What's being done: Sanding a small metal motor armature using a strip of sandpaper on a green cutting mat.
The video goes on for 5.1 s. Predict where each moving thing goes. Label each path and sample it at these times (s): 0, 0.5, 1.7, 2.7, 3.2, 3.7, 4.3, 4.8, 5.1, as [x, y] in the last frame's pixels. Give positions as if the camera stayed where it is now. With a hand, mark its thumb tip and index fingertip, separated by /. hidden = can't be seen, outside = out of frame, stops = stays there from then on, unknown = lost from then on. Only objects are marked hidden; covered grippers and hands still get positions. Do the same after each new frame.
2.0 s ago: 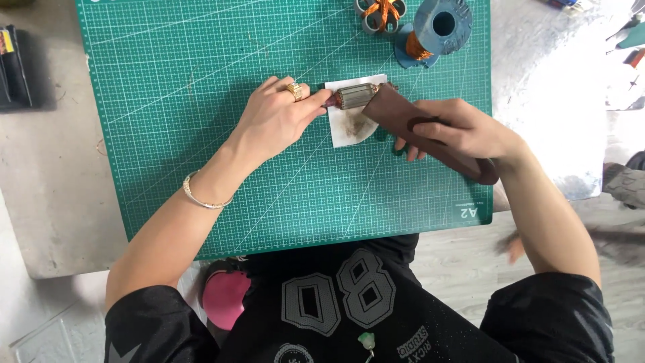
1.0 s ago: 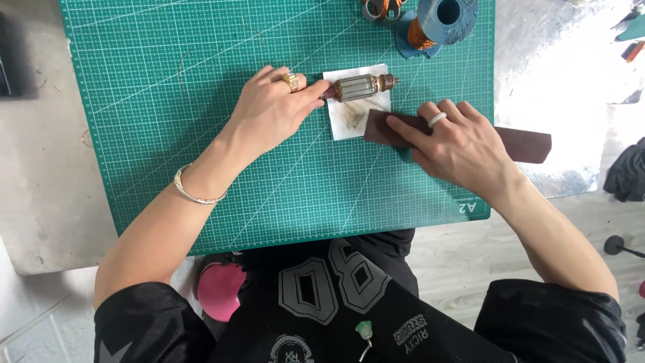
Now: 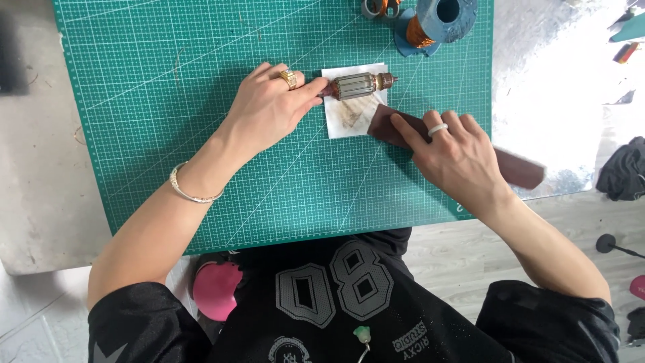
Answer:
metal motor armature: [356, 86] [356, 85] [360, 101] [356, 105] [354, 97] [351, 94] [350, 94] [347, 94] [355, 95]
brown sandpaper strip: [456, 147] [443, 145] [457, 141] [435, 112] [424, 108] [435, 104] [439, 100] [435, 103] [446, 92]
left hand: [316, 99]/[324, 80] [317, 99]/[324, 81] [324, 106]/[330, 97] [326, 110]/[324, 100] [323, 103]/[322, 91] [324, 105]/[322, 99] [323, 103]/[321, 93] [324, 103]/[323, 96] [327, 103]/[328, 91]
right hand: [422, 138]/[396, 114] [412, 136]/[382, 113] [443, 143]/[419, 104] [409, 130]/[412, 64] [395, 118]/[385, 76] [385, 111]/[372, 84] [394, 100]/[370, 72] [378, 126]/[378, 53] outside

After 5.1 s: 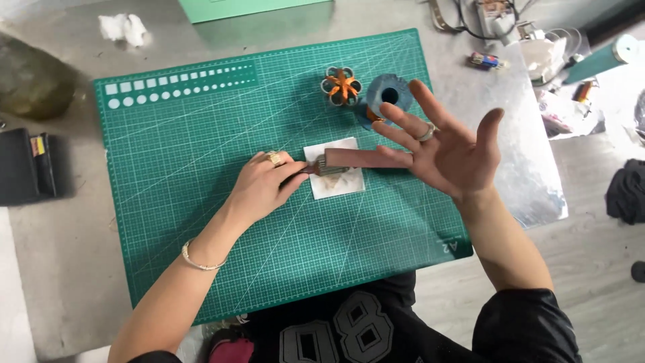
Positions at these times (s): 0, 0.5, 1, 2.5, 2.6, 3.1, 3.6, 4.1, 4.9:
brown sandpaper strip: [383, 158] [377, 163] [372, 156] [386, 159] [370, 159] [364, 159] [382, 158] [380, 157] [375, 158]
right hand: [499, 110]/[415, 87] [392, 163]/[375, 122] [362, 172]/[353, 147] [345, 177]/[329, 157] [332, 180]/[317, 160] [328, 182]/[311, 167] [350, 184]/[331, 168] [344, 188]/[327, 175] [334, 187]/[317, 169]

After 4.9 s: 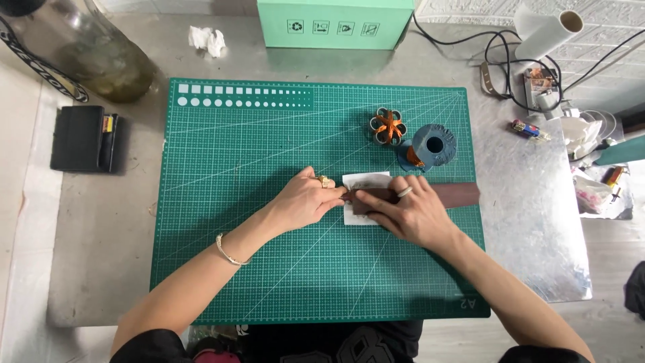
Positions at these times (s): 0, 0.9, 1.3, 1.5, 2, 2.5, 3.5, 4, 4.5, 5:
brown sandpaper strip: [415, 198] [435, 202] [433, 203] [419, 198] [421, 198] [428, 200] [426, 200] [416, 198] [427, 201] [435, 205]
right hand: [369, 217]/[357, 196] [386, 215]/[375, 201] [384, 217]/[377, 197] [367, 213]/[361, 191] [372, 214]/[366, 193] [380, 213]/[373, 193] [380, 214]/[368, 196] [368, 211]/[358, 194] [382, 213]/[372, 198] [388, 217]/[383, 193]

